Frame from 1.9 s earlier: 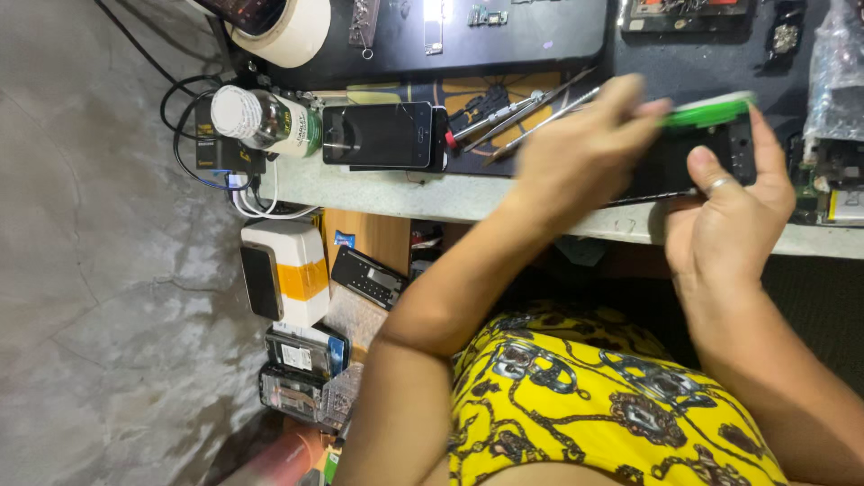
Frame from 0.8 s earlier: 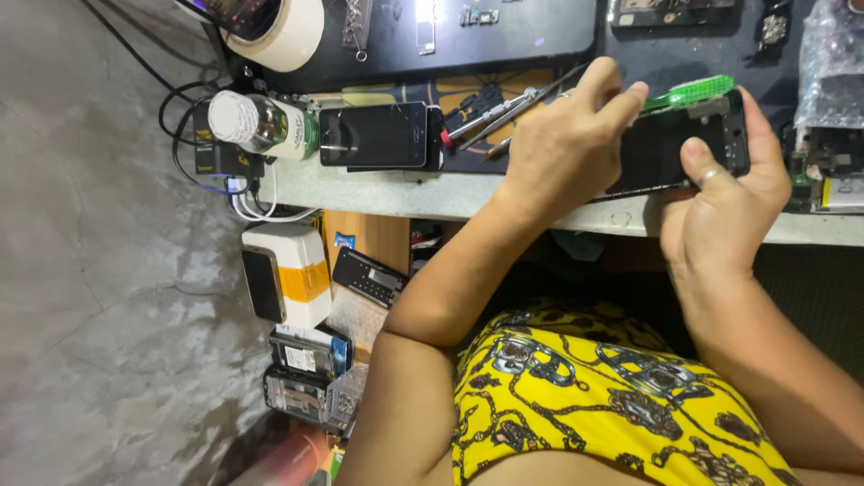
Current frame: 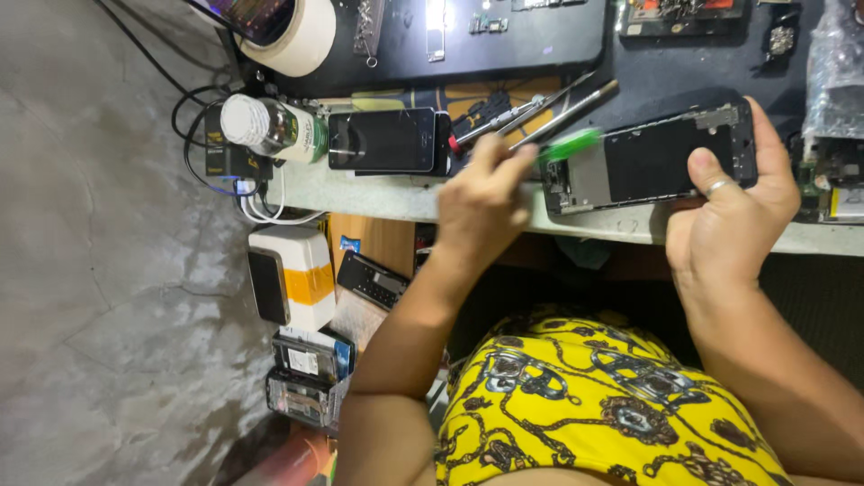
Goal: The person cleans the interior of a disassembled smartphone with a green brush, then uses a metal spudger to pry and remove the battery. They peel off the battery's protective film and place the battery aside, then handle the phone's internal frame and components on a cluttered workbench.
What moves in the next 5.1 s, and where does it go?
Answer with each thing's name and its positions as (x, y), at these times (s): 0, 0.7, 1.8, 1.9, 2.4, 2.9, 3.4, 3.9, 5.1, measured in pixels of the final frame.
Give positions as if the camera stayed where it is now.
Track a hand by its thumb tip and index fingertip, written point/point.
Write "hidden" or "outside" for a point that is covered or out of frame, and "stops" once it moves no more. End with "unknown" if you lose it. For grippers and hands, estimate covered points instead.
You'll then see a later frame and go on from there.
green toothbrush: (535, 158) (550, 156) (541, 159) (514, 166) (513, 168) (519, 180) (517, 183) (518, 164) (614, 146)
disassembled smartphone: (648, 159) (652, 163) (652, 157) (651, 160) (644, 171) (612, 222) (591, 235) (635, 198) (648, 194)
left hand: (520, 180)/(535, 146) (530, 170)/(552, 141) (527, 168)/(540, 154) (509, 176)/(514, 173) (508, 178)/(511, 170) (508, 190)/(519, 173) (516, 189)/(521, 177) (506, 180)/(514, 163) (603, 131)/(608, 124)
right hand: (694, 133)/(752, 65) (694, 144)/(751, 77) (693, 137)/(763, 65) (688, 136)/(760, 66) (728, 161)/(759, 121) (651, 201)/(642, 160) (587, 200)/(577, 160) (653, 164)/(650, 129) (659, 152)/(664, 121)

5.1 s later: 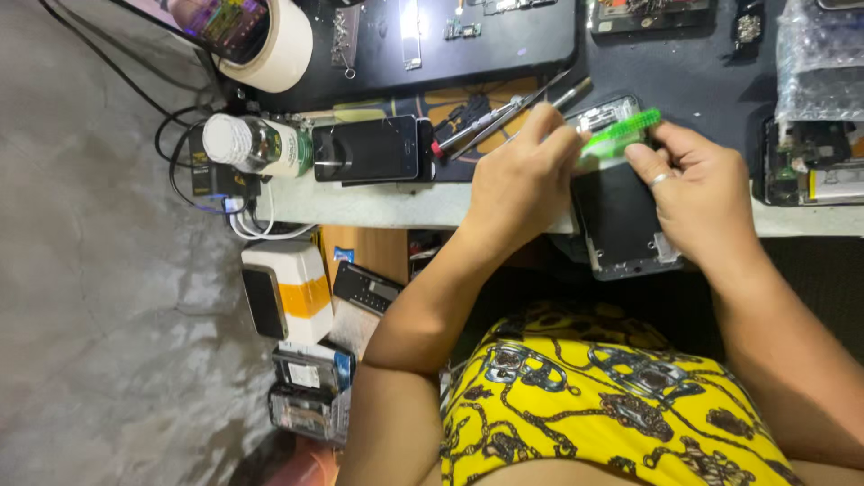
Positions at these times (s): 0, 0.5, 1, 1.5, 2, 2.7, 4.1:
green toothbrush: (583, 147) (515, 180) (517, 153) (513, 164) (536, 208) (459, 183) (463, 48)
disassembled smartphone: (622, 192) (611, 188) (612, 179) (611, 178) (650, 150) (621, 173) (640, 187)
left hand: (572, 133)/(576, 126) (513, 195)/(512, 193) (516, 164)/(517, 158) (515, 170)/(516, 165) (558, 226)/(551, 203) (470, 194)/(471, 169) (446, 52)/(465, 35)
right hand: (629, 150)/(633, 119) (621, 148)/(631, 106) (628, 146)/(644, 109) (631, 148)/(648, 112) (657, 165)/(727, 116) (655, 181)/(693, 134) (692, 190)/(728, 155)

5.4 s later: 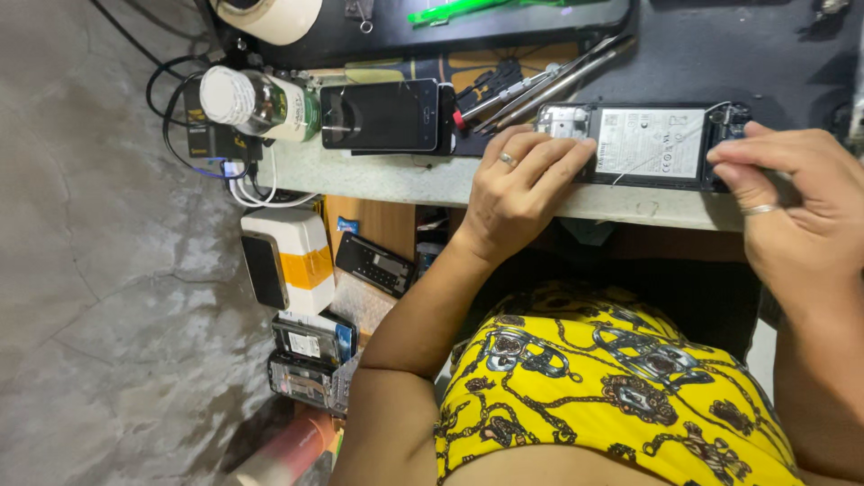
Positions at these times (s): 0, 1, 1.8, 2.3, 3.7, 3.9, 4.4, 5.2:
disassembled smartphone: (644, 143) (640, 145) (644, 144) (642, 143) (640, 145) (654, 156) (652, 154) (660, 160)
metal pen-shaped craft knife: (562, 86) (562, 86) (562, 86) (562, 86) (562, 86) (562, 86) (562, 86) (595, 97)
left hand: (570, 171)/(588, 138) (599, 159)/(581, 153) (595, 127)/(577, 136) (558, 126)/(547, 131) (585, 201)/(611, 142) (556, 149)/(548, 147) (528, 141)/(522, 141) (530, 154)/(553, 111)
right hand: (725, 167)/(729, 158) (741, 145)/(726, 114) (703, 154)/(734, 99) (649, 193)/(702, 103) (690, 160)/(700, 145) (640, 108)/(647, 107) (622, 152)/(628, 145) (657, 207)/(661, 157)

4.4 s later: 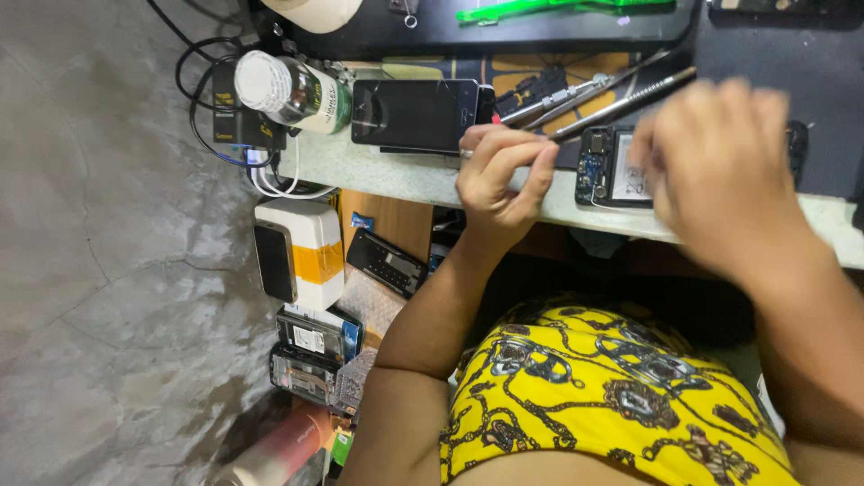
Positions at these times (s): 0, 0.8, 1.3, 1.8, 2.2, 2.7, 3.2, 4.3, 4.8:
disassembled smartphone: (675, 165) (684, 171) (673, 153) (661, 142) (643, 142) stops
metal pen-shaped craft knife: (620, 107) (631, 104) (591, 105) (526, 118) (482, 171) (501, 194) (504, 201) (521, 197) (520, 196)
left hand: (553, 145)/(547, 145) (550, 159)/(578, 117) (517, 152)/(540, 113) (509, 142)/(485, 129) (532, 147)/(525, 136) (553, 186)/(544, 177) (560, 189)/(552, 180) (577, 193)/(568, 184) (579, 190)/(568, 180)
right hand: (644, 161)/(651, 155) (678, 218)/(684, 168) (671, 197)/(680, 144) (649, 182)/(660, 135) (645, 183)/(654, 133) (652, 173)/(655, 132) (746, 127)/(719, 81) (711, 138)/(707, 114) (712, 137)/(701, 117)

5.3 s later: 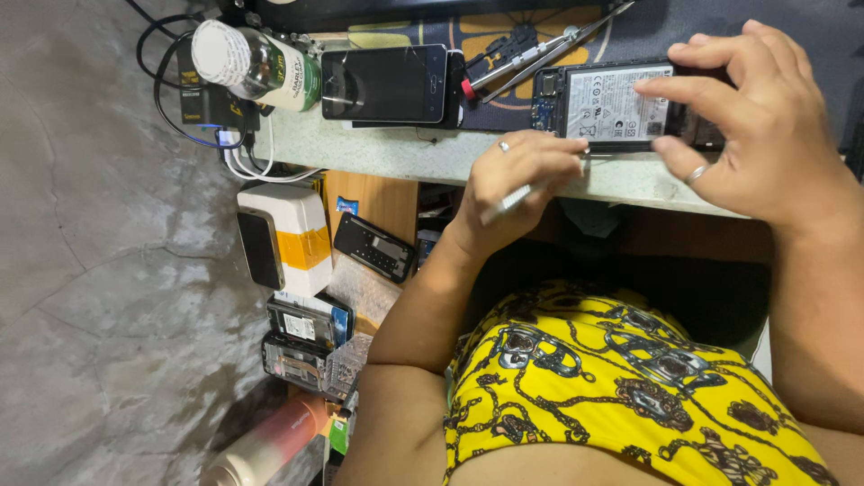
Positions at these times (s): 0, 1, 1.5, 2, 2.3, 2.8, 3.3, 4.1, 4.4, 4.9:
disassembled smartphone: (629, 107) (625, 106) (627, 109) (624, 109) (621, 109) (615, 127) (616, 123) (624, 123) stops
metal pen-shaped craft knife: (521, 193) (511, 203) (559, 170) (570, 247) (476, 170) (551, 85) (600, 65) stops
thin flat metal spudger: (556, 53) (556, 53) (556, 53) (556, 53) (556, 53) (556, 53) (556, 53) (583, 44) (581, 43) (592, 50)
left hand: (573, 174)/(573, 165) (570, 178)/(566, 168) (596, 163)/(594, 155) (600, 188)/(587, 192) (565, 157)/(557, 142) (513, 100)/(520, 82) (535, 66)/(537, 64) (537, 60)/(543, 53) (545, 50)/(551, 43) (558, 68)/(568, 40)
right hand: (663, 142)/(652, 91) (634, 144)/(651, 86) (635, 146)/(650, 82) (632, 148)/(653, 78) (630, 152)/(648, 76) (625, 168)/(633, 102) (625, 165)/(634, 100) (630, 163)/(638, 97) (632, 160)/(643, 93) (631, 170)/(644, 100)

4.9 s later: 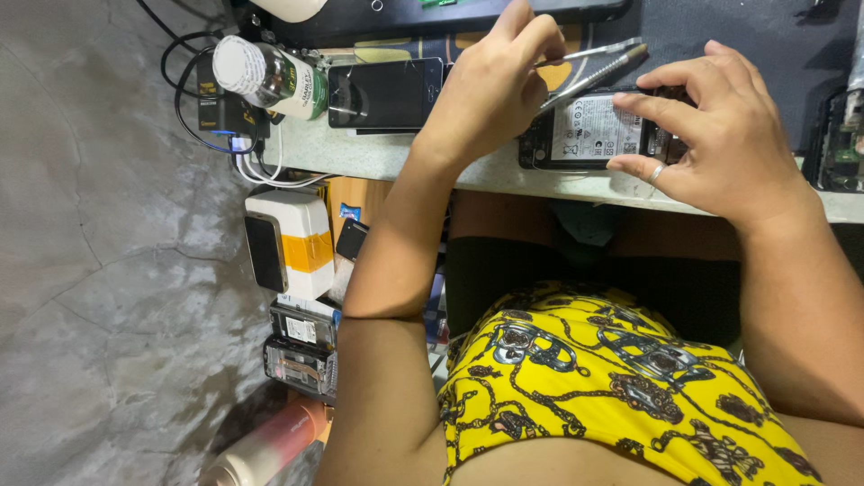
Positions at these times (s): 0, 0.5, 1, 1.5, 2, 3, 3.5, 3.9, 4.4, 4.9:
disassembled smartphone: (610, 130) (611, 129) (611, 113) (615, 111) (618, 112) (610, 107) (612, 110) (613, 112) (612, 114) (619, 118)
thin flat metal spudger: (564, 57) (553, 82) (577, 107) (601, 131) (542, 115) (494, 150) (523, 135) (547, 137) (555, 211) (535, 152)
left hand: (544, 76)/(553, 50) (545, 96)/(541, 80) (567, 108)/(557, 101) (600, 148)/(584, 139) (552, 136)/(549, 127) (520, 152)/(530, 140) (553, 139)/(548, 134) (572, 155)/(566, 145) (578, 210)/(572, 194) (559, 157)/(559, 149)
right hand: (615, 171)/(625, 106) (614, 163)/(625, 101) (619, 148)/(636, 91) (641, 127)/(644, 121) (626, 143)/(659, 68) (616, 147)/(634, 103) (615, 150)/(631, 106) (614, 153)/(631, 96) (617, 158)/(631, 86) (617, 156)/(632, 89)

